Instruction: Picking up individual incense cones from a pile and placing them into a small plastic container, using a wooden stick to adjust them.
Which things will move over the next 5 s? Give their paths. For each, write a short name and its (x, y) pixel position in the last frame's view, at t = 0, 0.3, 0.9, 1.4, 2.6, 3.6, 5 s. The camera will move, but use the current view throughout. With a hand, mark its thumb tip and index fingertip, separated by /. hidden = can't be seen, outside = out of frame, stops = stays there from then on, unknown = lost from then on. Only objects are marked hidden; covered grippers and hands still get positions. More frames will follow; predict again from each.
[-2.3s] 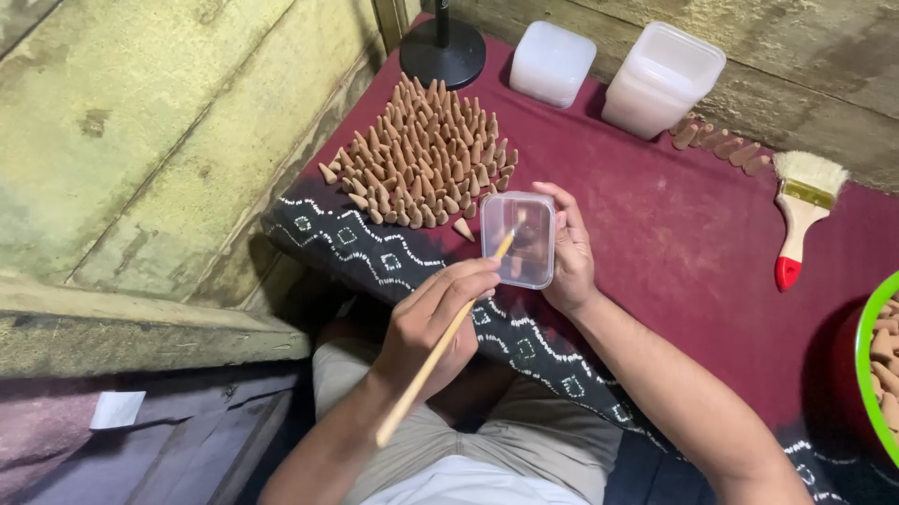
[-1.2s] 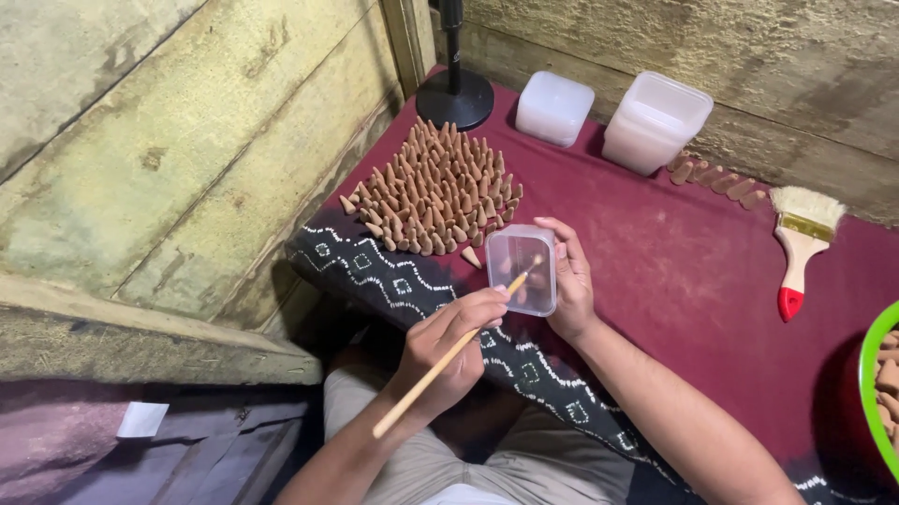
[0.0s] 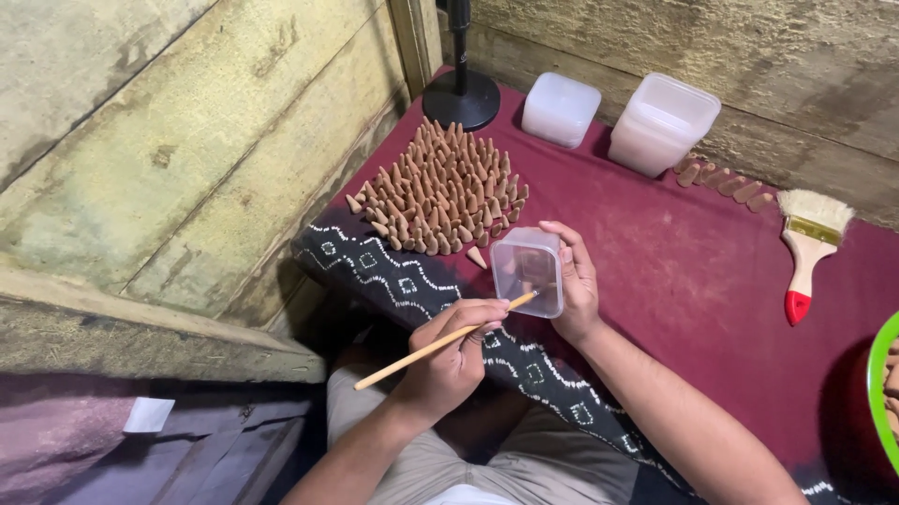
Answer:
thin wooden stick brush: (452, 338) (455, 341) (466, 353) (464, 350) (448, 348) (451, 359) (452, 355)
left hand: (489, 315)/(503, 314) (476, 313)/(495, 313) (491, 298)/(509, 298) (491, 309)/(504, 314) (471, 309)/(491, 319) (450, 316)/(482, 325) (446, 337)/(474, 331)

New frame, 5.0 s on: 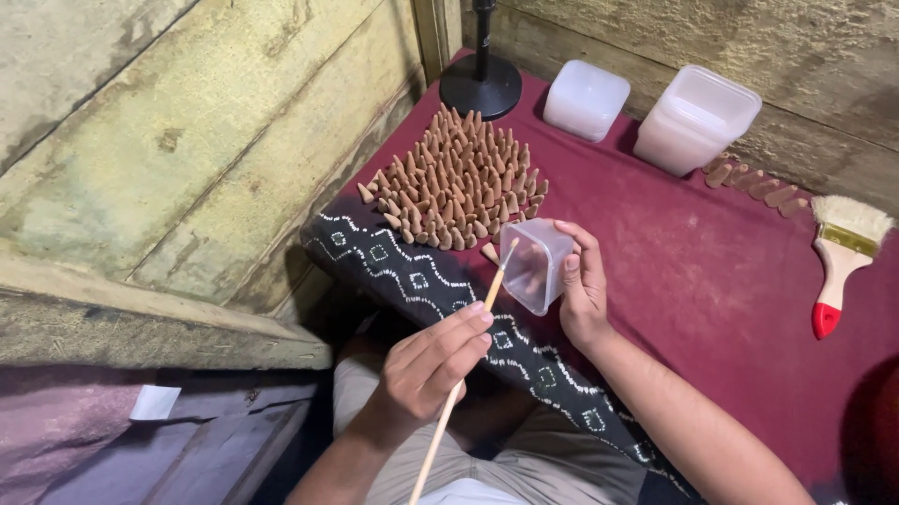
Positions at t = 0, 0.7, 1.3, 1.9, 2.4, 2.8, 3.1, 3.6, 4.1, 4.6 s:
thin wooden stick brush: (466, 365) (464, 379) (499, 365) (489, 363) (470, 361) (459, 378) (478, 352) (427, 349) (447, 337) (444, 332)
left hand: (461, 346)/(490, 340) (463, 337)/(492, 339) (513, 324)/(536, 313) (504, 324)/(533, 323) (481, 328)/(507, 338) (474, 333)/(508, 347) (488, 314)/(517, 335) (454, 313)/(480, 319) (482, 315)/(501, 315) (468, 315)/(492, 319)
right hand: (571, 257)/(559, 228) (569, 261)/(560, 232) (587, 254)/(570, 223) (580, 255)/(560, 225) (590, 266)/(571, 233) (589, 269)/(573, 235) (593, 267)/(577, 234) (575, 266)/(569, 231) (583, 262)/(561, 227) (579, 269)/(552, 238)

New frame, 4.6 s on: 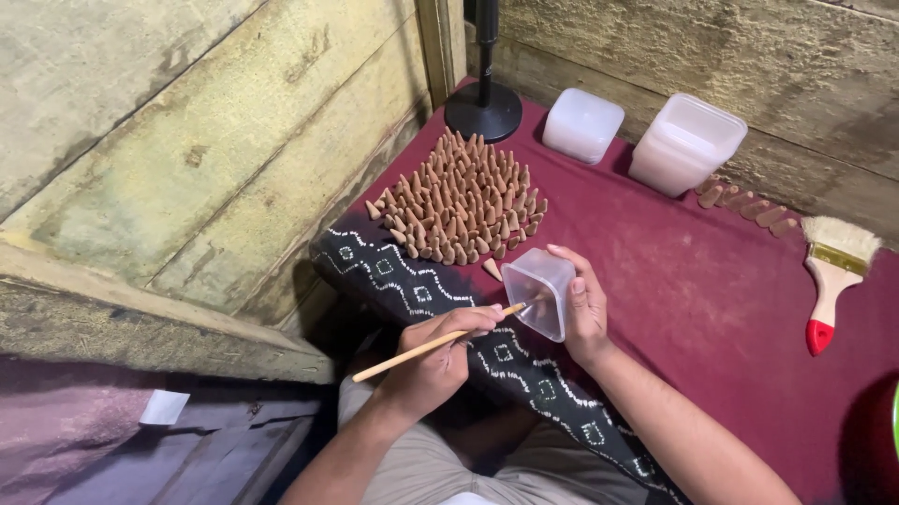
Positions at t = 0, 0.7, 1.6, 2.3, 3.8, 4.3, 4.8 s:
thin wooden stick brush: (447, 338) (433, 358) (439, 352) (460, 377) (450, 378) (457, 368) (426, 345)
left hand: (470, 322)/(493, 325) (477, 324)/(490, 320) (450, 319)/(485, 322) (480, 336)/(508, 332) (473, 333)/(502, 345) (467, 334)/(502, 346) (432, 314)/(458, 317)
right hand: (577, 282)/(552, 252) (564, 282)/(553, 244) (581, 276)/(563, 240) (566, 274)/(540, 246) (562, 287)/(546, 249) (568, 290)/(543, 258) (580, 283)/(572, 243)

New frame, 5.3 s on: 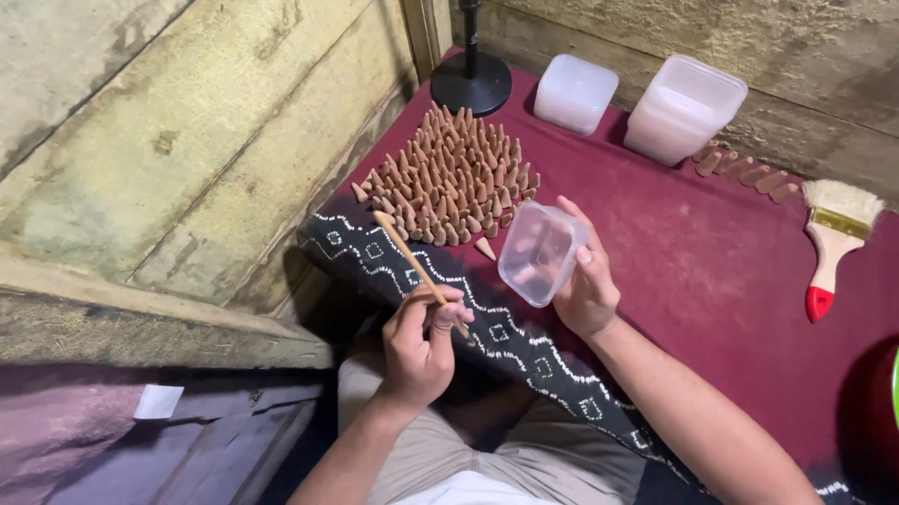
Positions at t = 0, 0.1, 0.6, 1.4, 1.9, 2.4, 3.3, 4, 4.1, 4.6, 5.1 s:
small clear plastic container: (542, 252) (544, 250) (547, 251) (531, 263) (507, 276) (511, 280) (519, 290) (504, 294) (500, 297) (505, 281) (500, 295)
thin wooden stick brush: (428, 283) (459, 281) (528, 271) (520, 318) (449, 292) (493, 325) (511, 342) (460, 312) (443, 308) (422, 315) (430, 313)
left hand: (447, 300)/(459, 297) (462, 297)/(476, 294) (515, 295)/(518, 279) (538, 324)/(539, 294) (477, 290)/(515, 292) (534, 367)/(528, 315) (543, 363)/(523, 328) (459, 315)/(470, 353) (430, 298)/(508, 336) (387, 277)/(508, 294) (405, 290)/(512, 292)
right hand: (582, 250)/(567, 193) (587, 244)/(570, 191) (587, 244)/(561, 191) (565, 272)/(549, 220) (524, 299)/(512, 255) (536, 298)/(516, 252) (545, 303)/(524, 254) (525, 321)/(510, 273) (523, 324)/(506, 280) (525, 312)/(516, 268) (519, 326)/(509, 288)

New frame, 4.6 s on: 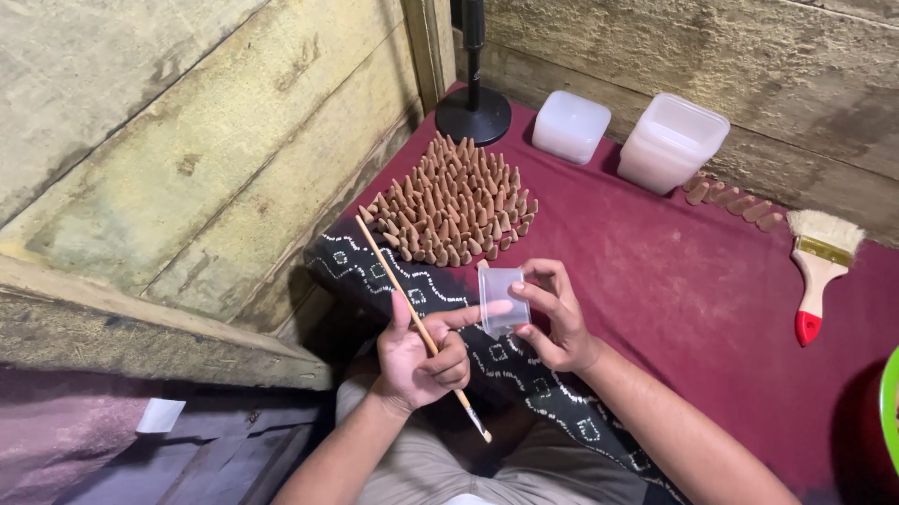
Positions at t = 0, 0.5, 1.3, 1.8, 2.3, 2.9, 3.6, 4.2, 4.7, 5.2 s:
small clear plastic container: (503, 299) (498, 312) (520, 314) (512, 305) (509, 313) (510, 313) (503, 307) (503, 311) (532, 287) (509, 312)
thin wooden stick brush: (423, 330) (430, 327) (502, 374) (463, 344) (451, 338) (496, 363) (443, 317) (437, 332) (391, 322) (462, 313)
left hand: (391, 292)/(505, 311) (407, 305)/(509, 309) (530, 392)/(533, 330) (509, 368)/(510, 313) (505, 374)/(473, 300) (539, 386)/(514, 337) (408, 284)/(515, 328) (382, 285)/(508, 289) (468, 331)/(463, 335) (499, 348)/(469, 300)
right hand: (522, 329)/(513, 286) (516, 342)/(506, 305) (557, 313)/(522, 278) (545, 298)/(512, 262) (532, 301)/(501, 269) (535, 304)/(506, 269) (530, 322)/(511, 279) (524, 338)/(515, 293) (554, 306)/(560, 262) (535, 335)/(552, 298)

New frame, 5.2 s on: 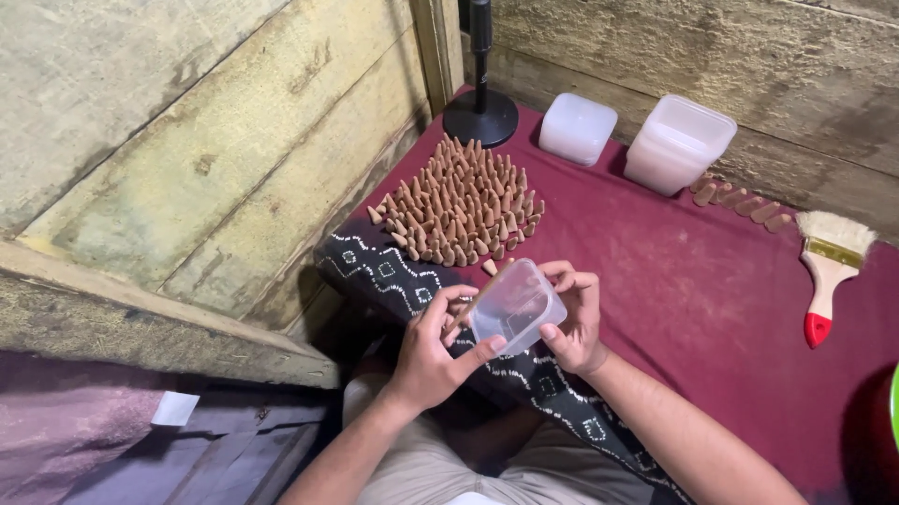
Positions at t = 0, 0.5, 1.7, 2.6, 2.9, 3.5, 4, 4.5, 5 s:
small clear plastic container: (515, 309) (508, 314) (510, 323) (519, 327) stops
thin wooden stick brush: (469, 309) (483, 314) (599, 261) (633, 310) stops
left hand: (505, 343)/(476, 296) (513, 352)/(482, 287) (512, 358)/(487, 296) (514, 382)/(495, 286) (463, 309)/(469, 293) (438, 319)/(451, 293) (431, 335)/(444, 294) (431, 337)/(445, 298) (446, 286)/(423, 261)
right hand: (542, 332)/(558, 295) (550, 334)/(548, 263) (678, 223)/(666, 218) (599, 243)/(600, 220) (597, 245)/(599, 226) stops

